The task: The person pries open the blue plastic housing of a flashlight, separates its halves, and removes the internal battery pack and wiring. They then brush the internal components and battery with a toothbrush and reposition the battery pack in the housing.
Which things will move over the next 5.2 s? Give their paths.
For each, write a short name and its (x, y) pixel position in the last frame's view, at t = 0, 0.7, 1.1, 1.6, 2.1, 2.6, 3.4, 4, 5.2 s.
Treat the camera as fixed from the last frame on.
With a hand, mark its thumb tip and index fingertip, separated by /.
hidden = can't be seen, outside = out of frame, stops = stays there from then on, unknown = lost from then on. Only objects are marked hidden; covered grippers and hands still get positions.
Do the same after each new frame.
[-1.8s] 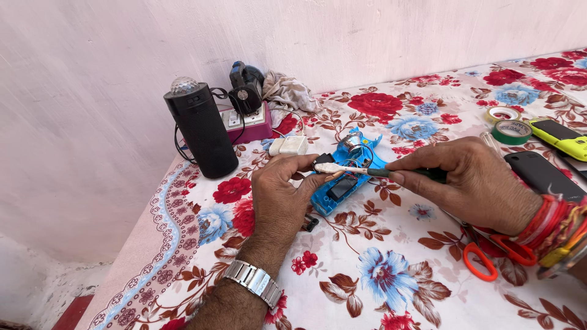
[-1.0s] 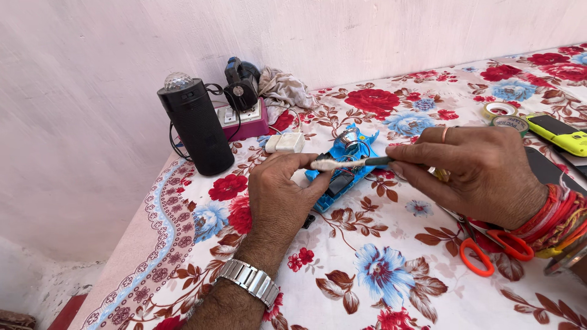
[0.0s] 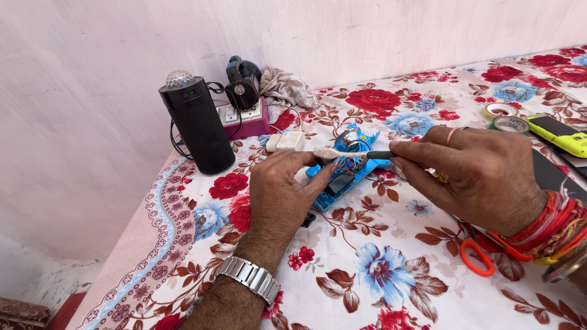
white and green toothbrush: (369, 155) (373, 151) (375, 151) (381, 157) (380, 146) (372, 154) (375, 146) (366, 157) (364, 158)
small black wired component: (324, 160) (323, 158) (324, 161) (327, 170) (331, 171) (331, 170) (331, 169) (325, 168) (318, 165)
left hand: (331, 170)/(320, 160) (328, 169)/(316, 157) (322, 172)/(319, 155) (326, 182)/(328, 162) (330, 180)/(330, 160) (327, 184)/(328, 163) (331, 182)/(329, 157) (322, 181)/(318, 164) (321, 180)/(317, 147)
right hand: (401, 165)/(397, 148) (404, 161)/(397, 146) (408, 161)/(399, 146) (409, 152)/(403, 142) (412, 143)/(404, 130) (409, 147)/(396, 139) (405, 146)/(395, 135) (393, 165)/(386, 152) (395, 164)/(384, 150)

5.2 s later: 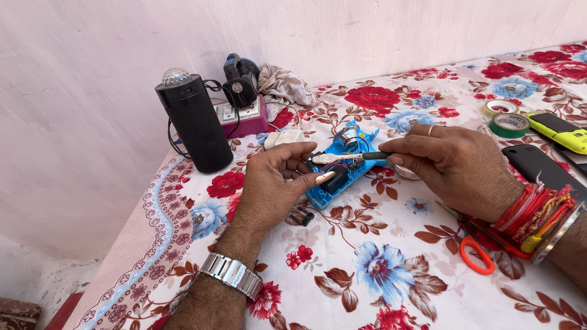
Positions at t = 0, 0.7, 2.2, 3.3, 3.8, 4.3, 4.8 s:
white and green toothbrush: (363, 156) (364, 152) (358, 149) (355, 160) stops
small black wired component: (317, 163) (309, 157) (307, 164) (309, 161) (305, 163) (306, 165) (308, 155)
left hand: (320, 178)/(315, 145) (306, 159)/(309, 159) (302, 152)/(314, 170) (298, 150)/(311, 169) (296, 152)/(300, 173) (299, 156)/(312, 166) (298, 158)/(312, 157)
right hand: (395, 162)/(383, 148) (395, 162)/(387, 151) (384, 153)/(377, 141) (392, 162)/(375, 147) (384, 160)/(376, 150) (381, 163)/(373, 152) (378, 168)/(370, 156)

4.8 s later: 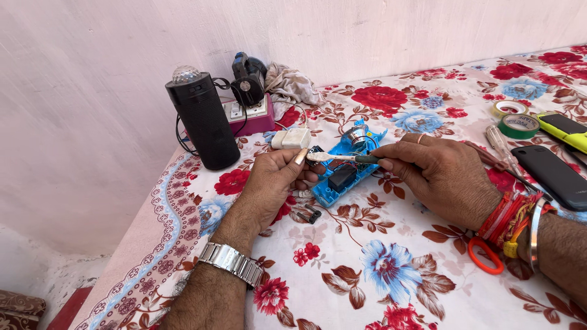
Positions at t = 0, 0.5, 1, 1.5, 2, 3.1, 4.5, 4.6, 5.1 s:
white and green toothbrush: (357, 159) (354, 163) (350, 173) (347, 170) (350, 173) (352, 172) (353, 169) (354, 166) (358, 172)
small black wired component: (314, 154) (312, 163) (314, 167) (311, 165) (314, 162) (316, 160) (316, 167) (315, 167) (312, 164)
left hand: (304, 157)/(318, 156) (316, 175)/(313, 153) (315, 176)/(314, 154) (314, 173)/(313, 153) (314, 178)/(315, 155) (316, 177)/(317, 154) (316, 180)/(317, 156) (316, 179)/(317, 154) (310, 180)/(311, 156)
right hand: (385, 167)/(376, 155) (378, 176)/(369, 161) (372, 191)/(366, 175) (373, 186)/(361, 169) (375, 190)/(365, 171) (380, 188)/(368, 168) (383, 184)/(368, 162) (381, 179)/(373, 161) (385, 183)/(372, 166)

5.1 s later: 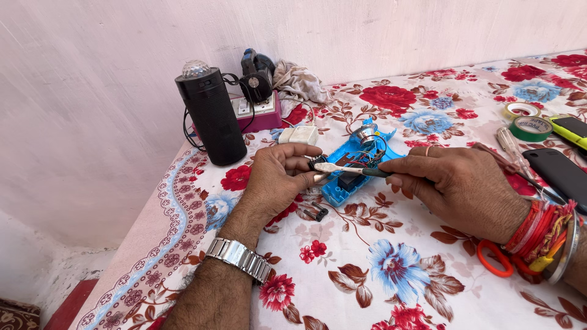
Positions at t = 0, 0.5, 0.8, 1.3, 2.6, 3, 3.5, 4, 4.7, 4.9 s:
right hand: (391, 183)/(378, 165) (395, 176)/(386, 158) (400, 174)/(388, 160) (394, 179)/(377, 163) (390, 181)/(378, 167) (386, 185)/(376, 165) (392, 174)/(384, 159) (387, 179)/(378, 164) stops

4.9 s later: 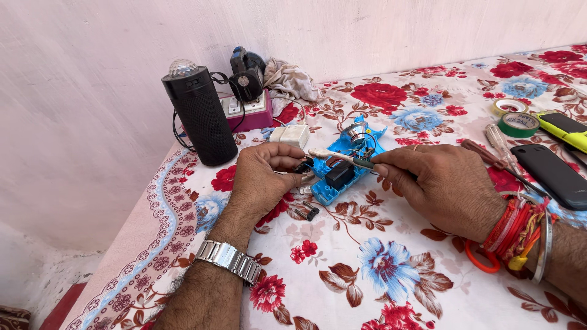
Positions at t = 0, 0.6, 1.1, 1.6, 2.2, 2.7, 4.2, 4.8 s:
white and green toothbrush: (355, 161) (360, 156) (398, 222) (396, 227) stops
small black wired component: (304, 165) (303, 165) (300, 162) (305, 155) (316, 177) (315, 190) (306, 184) hidden
left hand: (304, 179)/(302, 155) (306, 178)/(307, 154) (299, 175)/(301, 161) (304, 165)/(300, 154) (315, 174)/(317, 167) (317, 196)/(318, 161) (316, 191)/(323, 182) (315, 162)/(321, 152)
right hand: (376, 173)/(376, 161) (387, 167)/(382, 154) (412, 218)/(403, 211) (386, 188)/(380, 175) (377, 181)/(350, 151) (373, 184)/(350, 136) (354, 202)/(323, 152) (349, 199)/(342, 119)

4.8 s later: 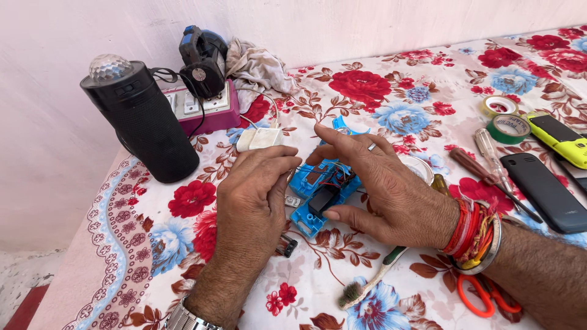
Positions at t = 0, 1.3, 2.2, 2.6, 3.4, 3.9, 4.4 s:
blue flashlight housing: (327, 179) (321, 176) (325, 168) (324, 163) (326, 166) (327, 165) (328, 160)
black battery pack: (323, 200) (325, 196) (326, 194) (334, 229) (340, 216) (355, 205) (348, 216)
left hand: (292, 172)/(298, 160) (317, 221)/(305, 189) (325, 212)/(306, 187) (308, 204)/(293, 171) (309, 211)/(307, 168) (319, 193)/(312, 168) (331, 195)/(326, 180)
right hand: (330, 214)/(322, 127) (334, 210)/(319, 192) (334, 207)/(321, 186) (348, 234)/(326, 221) (342, 244)/(352, 186) (335, 228)/(353, 147) (337, 255)/(335, 165)

